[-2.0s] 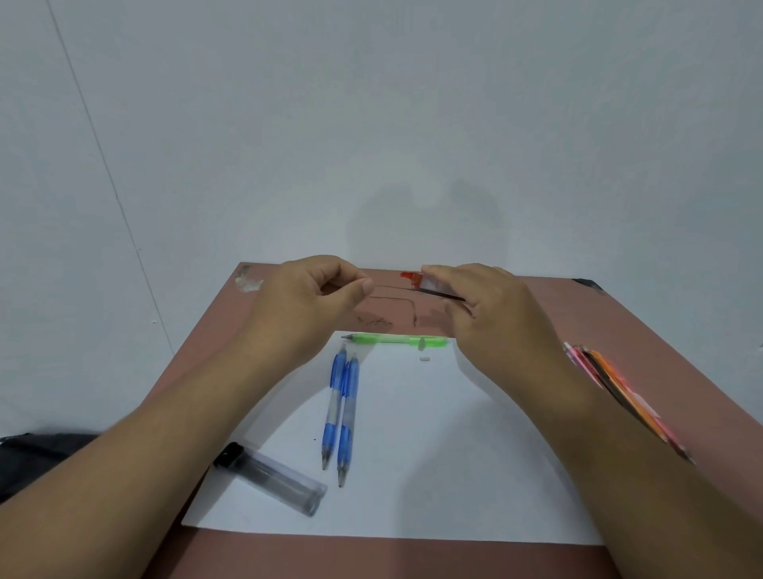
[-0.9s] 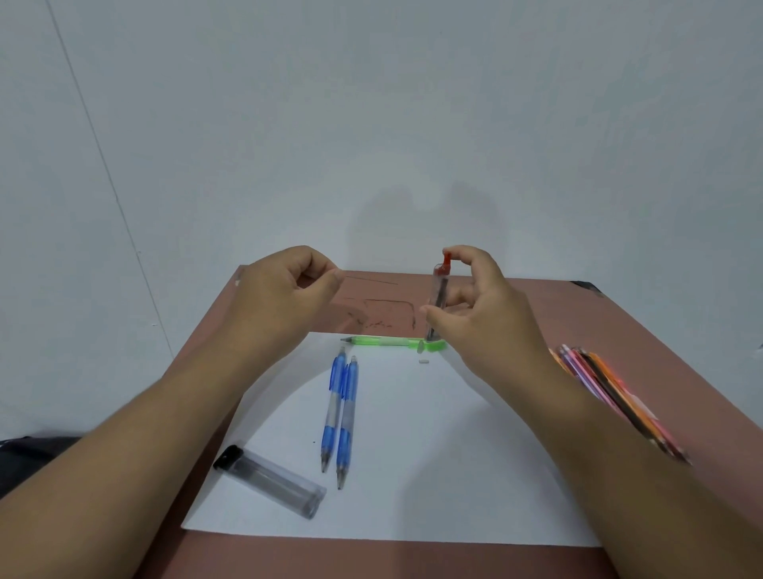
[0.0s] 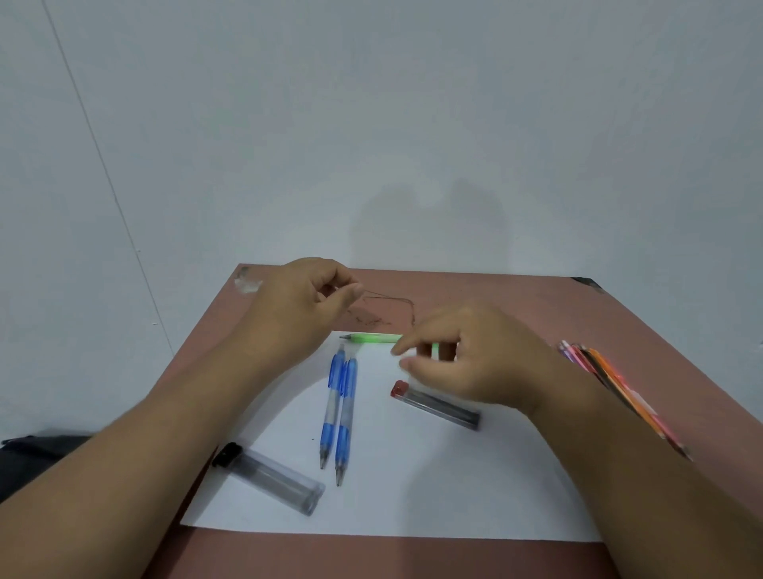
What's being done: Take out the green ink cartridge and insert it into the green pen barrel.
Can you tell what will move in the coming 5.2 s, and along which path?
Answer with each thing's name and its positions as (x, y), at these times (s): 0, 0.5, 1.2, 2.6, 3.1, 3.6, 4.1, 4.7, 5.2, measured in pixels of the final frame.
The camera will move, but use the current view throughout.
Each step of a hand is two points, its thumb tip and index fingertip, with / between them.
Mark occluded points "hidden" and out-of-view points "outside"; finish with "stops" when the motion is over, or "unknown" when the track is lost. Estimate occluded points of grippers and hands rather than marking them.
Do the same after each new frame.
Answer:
green mechanical pencil: (384, 339) (384, 339) (392, 310) (378, 299) stops
thin pencil lead: (384, 296) (411, 293) (442, 278) (406, 288) (406, 287) hidden hidden hidden hidden
left hand: (357, 283)/(357, 293) (398, 299)/(399, 292) (375, 311)/(379, 314) (360, 295)/(381, 292) (358, 298)/(381, 292) (358, 299)/(382, 292) (362, 301)/(382, 295) (362, 300)/(384, 296) (364, 303)/(384, 302)
right hand: (403, 355)/(388, 347) (433, 297)/(425, 299) (455, 282)/(447, 283) (418, 291)/(417, 279) (417, 291)/(414, 276) (418, 286)/(418, 276) (423, 287)/(422, 274) (420, 289)/(418, 281) (421, 290)/(415, 274)

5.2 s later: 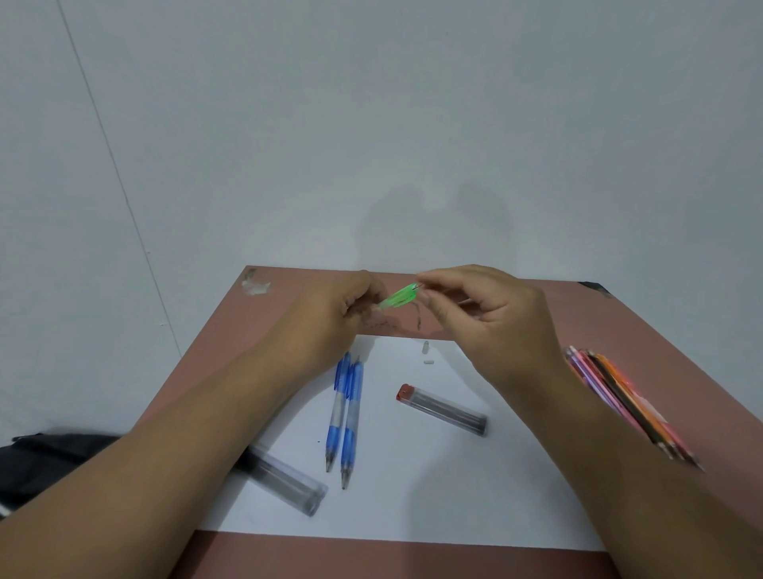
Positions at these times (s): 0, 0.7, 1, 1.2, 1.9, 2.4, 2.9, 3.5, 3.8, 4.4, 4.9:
green mechanical pencil: (386, 303) (383, 296) (382, 299) (382, 299) (383, 302) (383, 296) (377, 280) (375, 283) (375, 285) (394, 284) (432, 293)
tiny white eraser plug: (428, 362) (427, 362) (425, 339) (428, 297) (422, 297) (430, 309) (426, 282) hidden hidden hidden hidden
small clear pencil cap: (426, 347) (426, 347) (426, 347) (426, 347) (426, 347) (426, 347) (426, 347) (433, 285) (434, 284) (446, 276) hidden
left hand: (370, 306)/(391, 305) (362, 297)/(378, 299) (360, 301)/(376, 298) (357, 299)/(375, 297) (361, 302)/(379, 299) (348, 290)/(365, 287) (339, 279)/(355, 276) (340, 283)/(357, 283) (343, 284)/(360, 282) (359, 289)/(372, 283) (428, 322)/(412, 289)
right hand: (427, 294)/(422, 278) (433, 354)/(430, 364) (431, 339)/(433, 348) (437, 304)/(436, 307) (435, 305)/(428, 305) (439, 312)/(436, 323) (425, 319)/(423, 294) (436, 288)/(435, 282) (437, 286)/(437, 280) (450, 276)/(448, 279) (490, 252)/(461, 267)

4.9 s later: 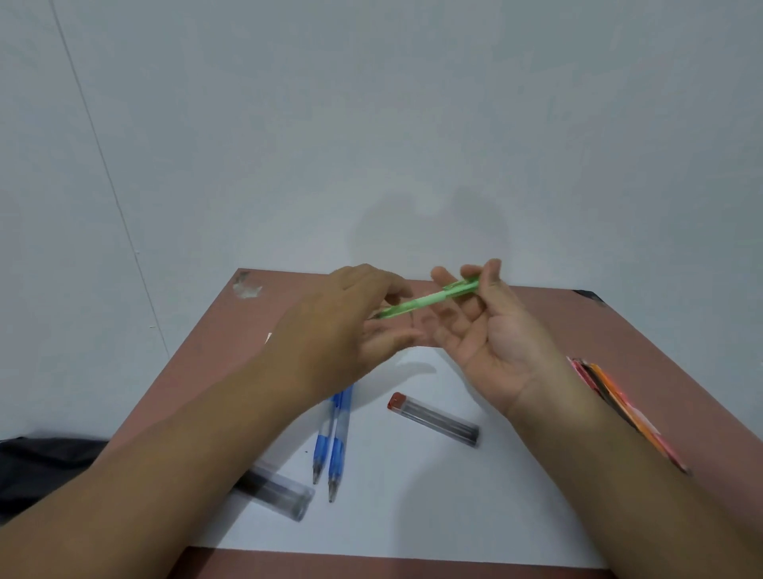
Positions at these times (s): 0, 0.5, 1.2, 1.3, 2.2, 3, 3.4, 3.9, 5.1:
green mechanical pencil: (426, 301) (504, 311) (492, 312) stops
left hand: (421, 330)/(406, 296) (395, 300)/(421, 334) (390, 286)/(436, 342) (393, 285)/(438, 344) (395, 291)/(437, 348) (399, 295)/(438, 347) (400, 298)/(440, 346) (405, 306)/(438, 345) (410, 355)/(434, 347)
right hand: (485, 260)/(455, 275) (552, 265)/(532, 285) (539, 264)/(528, 286) (539, 263)/(528, 286) (542, 263)/(528, 292) (542, 268)/(529, 295) stops

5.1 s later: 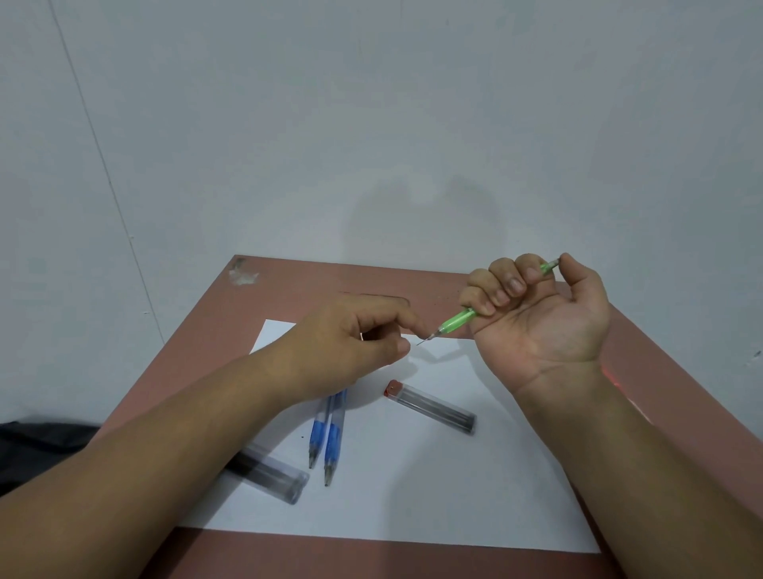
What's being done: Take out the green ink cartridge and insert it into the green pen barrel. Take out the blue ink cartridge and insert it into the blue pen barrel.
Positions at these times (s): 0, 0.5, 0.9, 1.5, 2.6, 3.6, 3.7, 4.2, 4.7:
green mechanical pencil: (492, 301) (489, 302) (486, 304) (474, 268) (689, 404) (640, 407) stops
blue mechanical pencil: (336, 421) (336, 421) (336, 421) (336, 421) (336, 421) (336, 421) (336, 421) (336, 421) (354, 349)
left hand: (408, 342)/(432, 334) (415, 344)/(428, 335) (418, 341)/(424, 335) (413, 321)/(418, 319) (603, 437)/(600, 388) (325, 340)/(341, 332) (302, 345)/(321, 341) (300, 345)/(318, 340) (365, 297)/(345, 323)
right hand: (547, 256)/(531, 283) (541, 262)/(532, 283) (540, 264)/(528, 286) (460, 247)/(441, 238) (645, 390)/(627, 384) (447, 344)/(426, 334) (410, 343)/(387, 334) (353, 375)/(335, 369) (391, 318)/(371, 326)

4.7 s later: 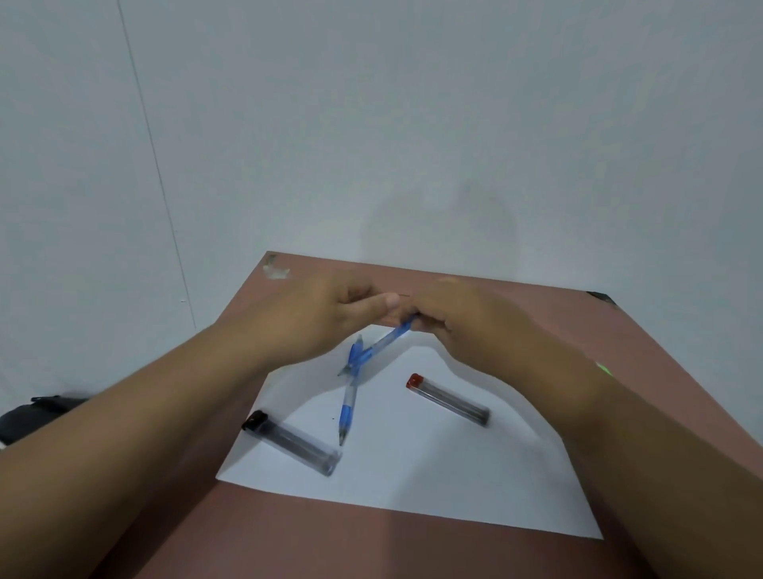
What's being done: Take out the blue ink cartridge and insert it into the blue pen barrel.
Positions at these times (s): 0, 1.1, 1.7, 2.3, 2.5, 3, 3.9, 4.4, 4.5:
blue mechanical pencil: (384, 343) (365, 302) (367, 309) (368, 309) (370, 311) (387, 310) (397, 313) (429, 320) (431, 327)
small clear pencil cap: hidden (449, 330) (439, 341) (436, 343) stops
tiny white eraser plug: hidden (406, 306) (405, 314) (406, 316) (408, 319) (426, 318) (439, 363) stops
left hand: (395, 296)/(374, 319) (361, 308)/(363, 308) (361, 315)/(365, 313) (361, 316)/(365, 311) (364, 317)/(370, 312) (376, 318)/(384, 313) (382, 317)/(400, 299) (378, 315)/(394, 300) (374, 315)/(391, 310)
right hand: (415, 316)/(396, 323) (455, 327)/(446, 321) (446, 338)/(423, 303) (440, 341)/(423, 274) (437, 348)/(424, 283) (432, 319)/(426, 321) (445, 327)/(444, 312) (464, 321)/(459, 326) (466, 326)/(464, 332)

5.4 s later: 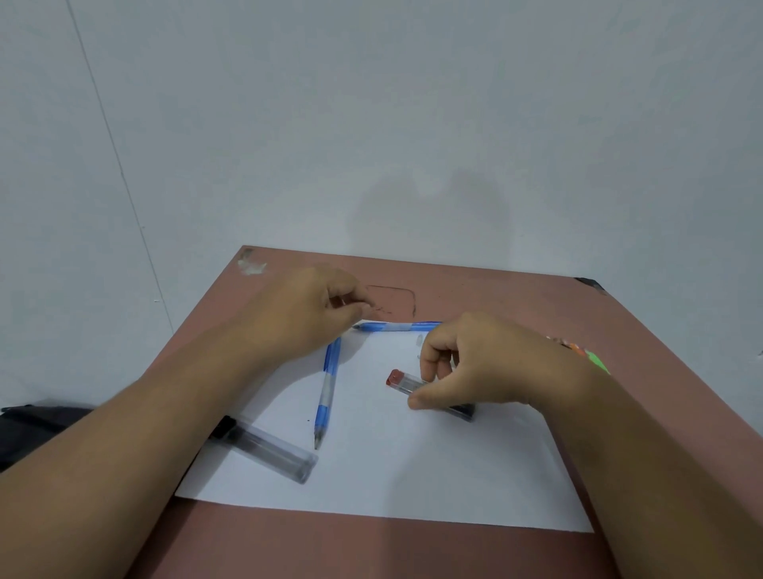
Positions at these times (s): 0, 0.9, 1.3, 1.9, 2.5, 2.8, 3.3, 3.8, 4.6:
clear lead case with red cap: (429, 394) (415, 310) (429, 289) (419, 285) (432, 279) (432, 279) (441, 275) (446, 276) (442, 285)
thin pencil lead: hidden hidden hidden hidden (403, 290) (404, 289) (397, 282) (391, 273) (365, 261)
left hand: (369, 305)/(375, 308) (384, 277)/(393, 299) (384, 289)/(401, 299) (382, 297)/(408, 303) (384, 294)/(392, 300) (384, 291)/(388, 299) (364, 276)/(369, 290) (357, 262)/(363, 276) (331, 252)/(334, 268)
right hand: (412, 403)/(431, 382) (416, 323)/(406, 298) (446, 301)/(418, 269) (475, 312)/(412, 263) (459, 289)/(424, 261) (458, 288)/(424, 262) (464, 287)/(434, 259) (463, 287)/(437, 260) (431, 288)/(447, 244)

